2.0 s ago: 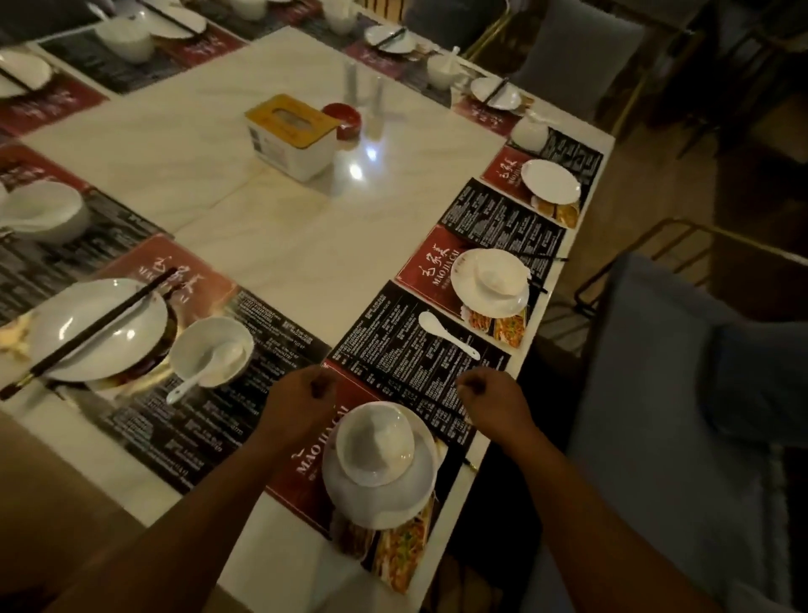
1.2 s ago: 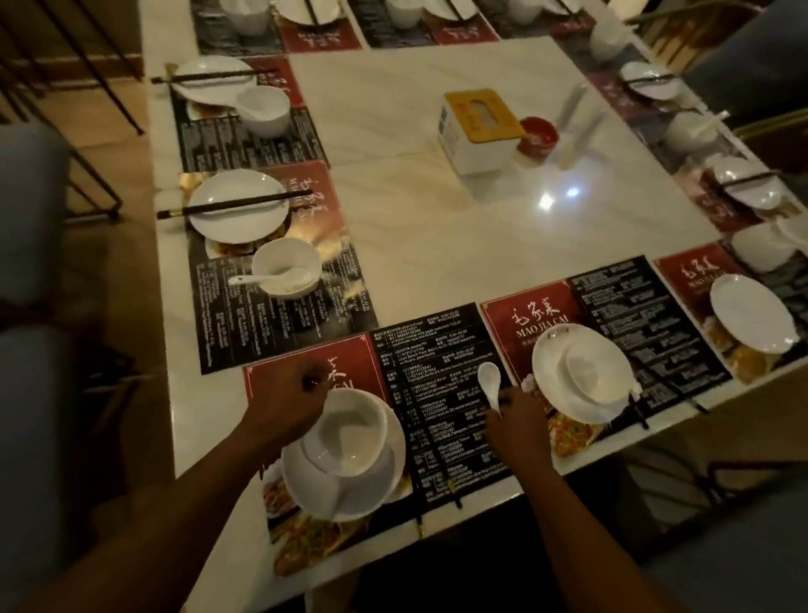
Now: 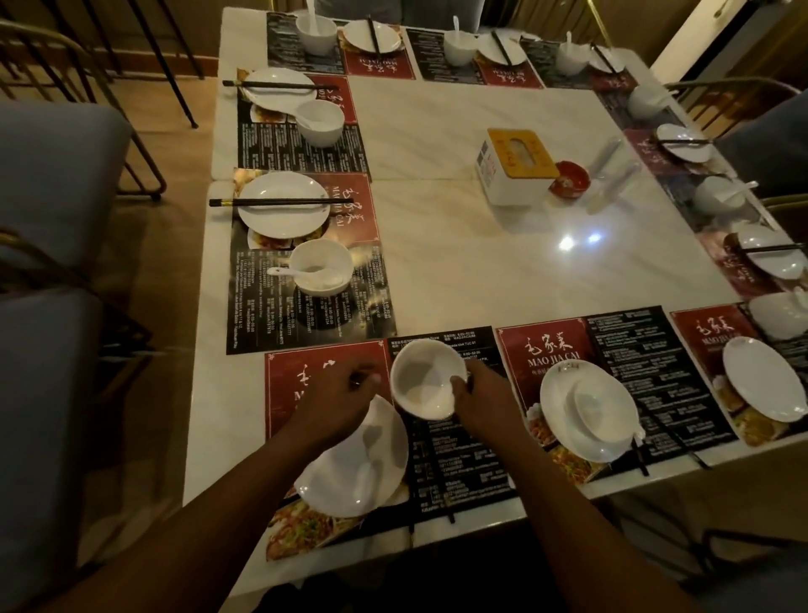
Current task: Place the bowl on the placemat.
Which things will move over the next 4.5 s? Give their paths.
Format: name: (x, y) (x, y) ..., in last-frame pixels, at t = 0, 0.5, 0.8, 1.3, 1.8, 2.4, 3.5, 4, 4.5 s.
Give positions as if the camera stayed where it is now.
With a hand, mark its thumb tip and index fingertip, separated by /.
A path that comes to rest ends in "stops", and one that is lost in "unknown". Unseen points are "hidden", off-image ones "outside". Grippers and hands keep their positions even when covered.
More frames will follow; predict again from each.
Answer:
white bowl: (428, 379) (462, 369) (462, 371) (465, 366) (472, 362) stops
black chopstick: (437, 470) (437, 470) (437, 470) (437, 470) (437, 470) hidden hidden (431, 441) (377, 452)
left hand: (377, 374)/(386, 367) (421, 378)/(419, 359) (423, 380)/(419, 361) (398, 402)/(395, 383) (299, 444)/(291, 431) (288, 453)/(286, 426) (291, 443)/(288, 421) (338, 427)/(339, 407) (372, 419)/(368, 406)
right hand: (455, 375)/(455, 368) (484, 357)/(480, 352) (483, 356)/(478, 350) (484, 353)/(483, 349) (445, 357)/(443, 358) (393, 441)/(395, 424) (405, 430)/(405, 428) (431, 460)/(436, 457) (378, 483)/(383, 469)

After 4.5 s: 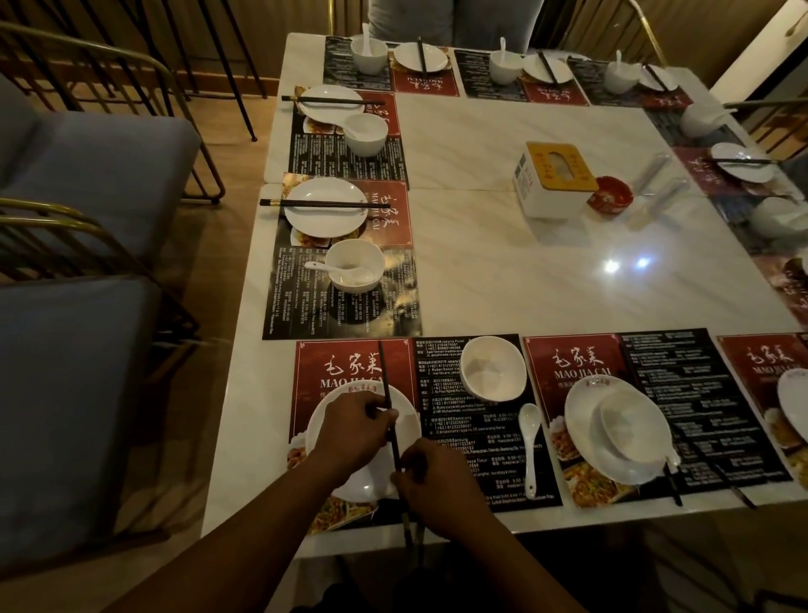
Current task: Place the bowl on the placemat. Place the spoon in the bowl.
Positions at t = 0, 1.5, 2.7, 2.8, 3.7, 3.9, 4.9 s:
white bowl: (492, 369) (492, 369) (492, 369) (492, 369) (491, 369) (489, 370) (461, 384)
black chopstick: (393, 436) (349, 447) (344, 446) (344, 446) (393, 429) stops
black chopstick: (418, 461) (366, 448) (354, 446) (354, 447) (399, 428) stops
left hand: (392, 410)/(389, 398) (356, 412)/(360, 407) (333, 409)/(333, 393) (335, 408)/(336, 393) (453, 359)/(452, 345) (464, 362)/(470, 351) (434, 401)/(442, 368)
right hand: (393, 472)/(398, 459) (369, 450)/(377, 449) (356, 455)/(376, 451) (365, 448)/(381, 451) (528, 375)/(528, 368) (520, 368)/(516, 362) (489, 380)/(486, 367)

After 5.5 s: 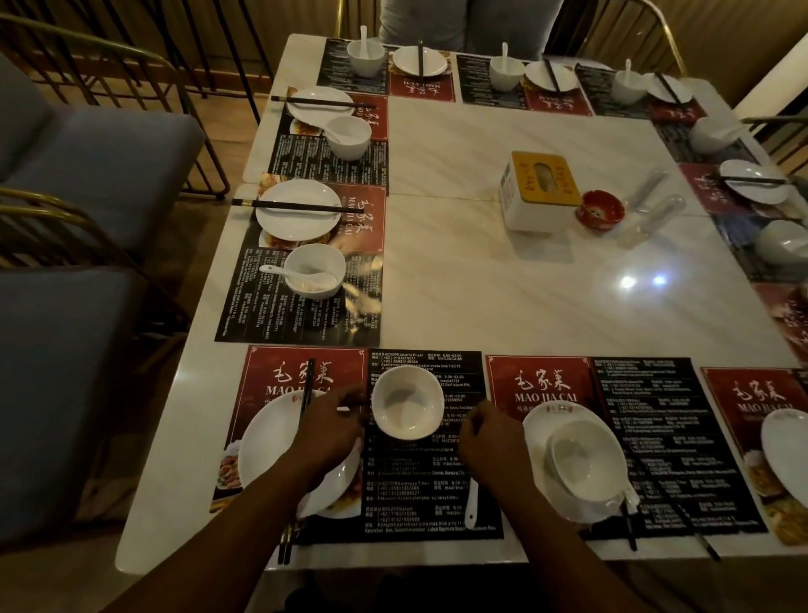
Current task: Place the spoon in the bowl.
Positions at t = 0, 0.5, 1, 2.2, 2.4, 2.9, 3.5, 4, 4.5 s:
white ceramic spoon: (472, 502) (476, 442) (410, 423) stops
left hand: (365, 418)/(373, 389) (331, 422)/(342, 391) (350, 407)/(363, 387) (371, 410)/(375, 385) (378, 409)/(379, 384) (366, 408)/(383, 386) (375, 397)/(381, 384) (454, 397)/(468, 380) (507, 434)/(519, 412)
right hand: (469, 420)/(465, 425) (467, 459)/(479, 460) (404, 428)/(411, 433) (404, 425)/(437, 425) (404, 425)/(436, 424) (444, 403)/(440, 398) (450, 408)/(448, 399) (594, 421)/(590, 415) (607, 446)/(606, 441)

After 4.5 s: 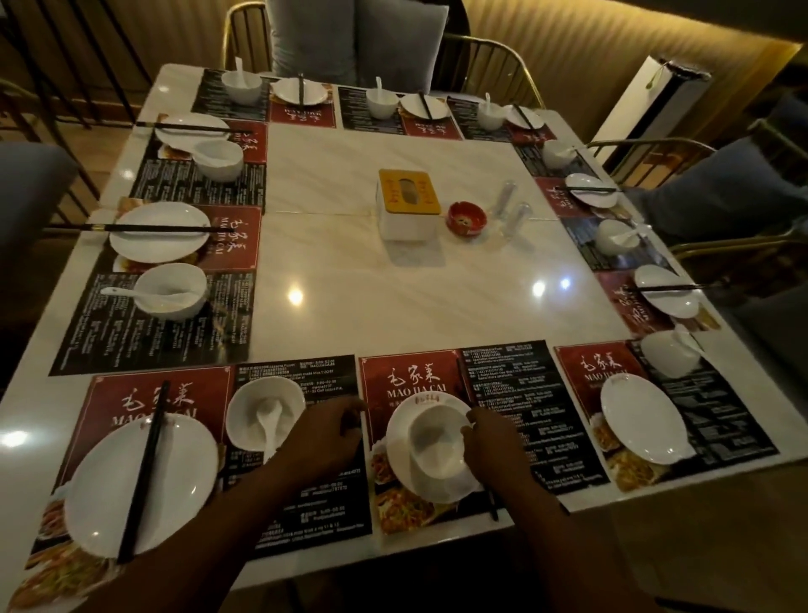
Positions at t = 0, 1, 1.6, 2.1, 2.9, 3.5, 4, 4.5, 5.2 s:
white bowl: (441, 441) (527, 370) stops
white ceramic spoon: (489, 469) (489, 469) (489, 469) (489, 469) (457, 422) (479, 396) (527, 372) (517, 371) (527, 381)
left hand: (358, 426)/(371, 404) (516, 382)/(520, 361) (522, 378)/(524, 359) (517, 380)/(516, 360) (408, 412)/(412, 390) (420, 396)/(420, 374) (438, 398)/(444, 377) (441, 402)/(443, 378) (456, 429)/(456, 413)
right hand: (463, 426)/(464, 422) (548, 366)/(543, 363) (543, 360)/(537, 358) (544, 363)/(538, 360) (470, 450)/(469, 430) (484, 424)/(487, 413) (536, 391)/(538, 381) (526, 390)/(531, 386) (518, 459)/(514, 446)

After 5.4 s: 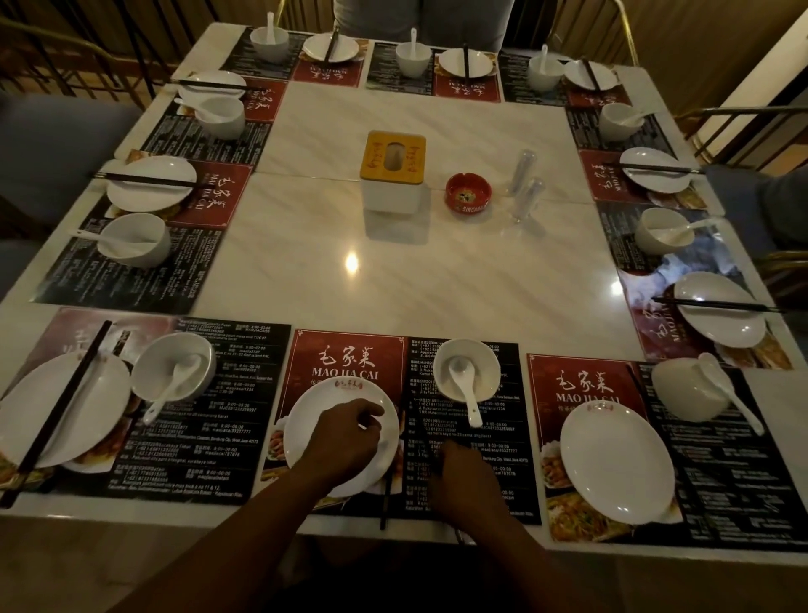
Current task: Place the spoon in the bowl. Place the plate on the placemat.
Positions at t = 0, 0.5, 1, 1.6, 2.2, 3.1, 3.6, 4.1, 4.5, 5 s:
black chopstick: (429, 449) (389, 434) (326, 427) (334, 437) (339, 441) (339, 440) stops
black chopstick: (393, 449) (393, 449) (389, 445) (397, 442) (342, 440) (340, 441) (342, 440) (347, 435) stops
left hand: (376, 423)/(382, 408) (396, 419)/(396, 413) (338, 409)/(335, 406) (341, 425)/(341, 422) (321, 413)/(322, 414) (296, 406)/(297, 393) (297, 406)/(295, 390) (297, 411)/(297, 395) (291, 423)/(297, 406) (295, 407)/(297, 396)
right hand: (430, 470)/(433, 463) (393, 457)/(395, 449) (376, 468)/(389, 471) (396, 473)/(401, 472) (345, 482)/(355, 472) (333, 453)/(355, 441) (332, 453)/(353, 441) (364, 437)/(381, 434) (394, 447)/(402, 436) (444, 444)/(441, 445)

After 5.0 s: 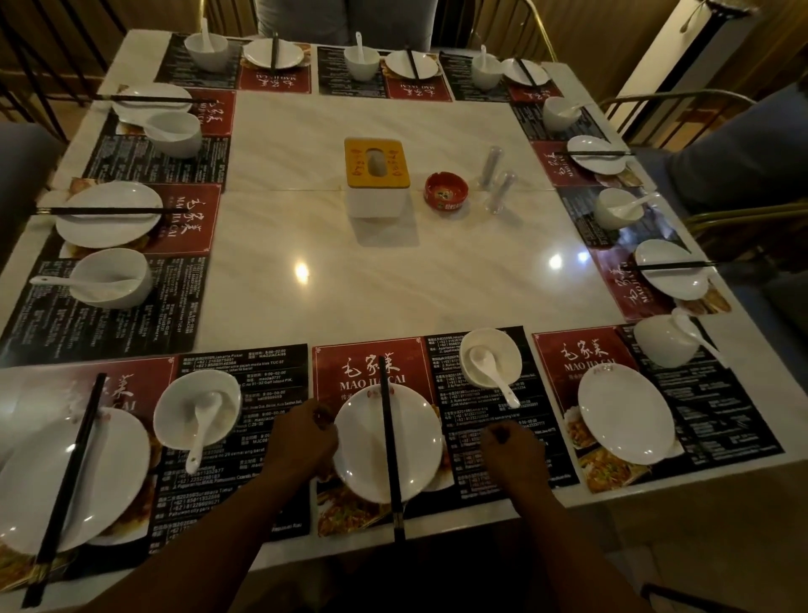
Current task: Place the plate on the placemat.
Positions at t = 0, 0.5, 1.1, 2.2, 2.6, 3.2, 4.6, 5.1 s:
white bowl: (490, 358) (488, 359) (489, 370) (489, 382) stops
black chopstick: hidden hidden hidden hidden hidden hidden (664, 375) (629, 414)
left hand: (335, 425)/(333, 414) (430, 371)/(433, 360) (457, 389)/(480, 373) (457, 405)/(470, 386) (441, 378)/(457, 363) (575, 374)/(582, 359) (637, 389)/(625, 382) (623, 393)/(617, 390)
right hand: (486, 430)/(483, 432) (515, 351)/(509, 341) (515, 366)/(505, 351) (518, 377)/(509, 362) (554, 378)/(548, 372) (688, 418)/(683, 411) (678, 410)/(680, 404) (667, 412)/(666, 411)

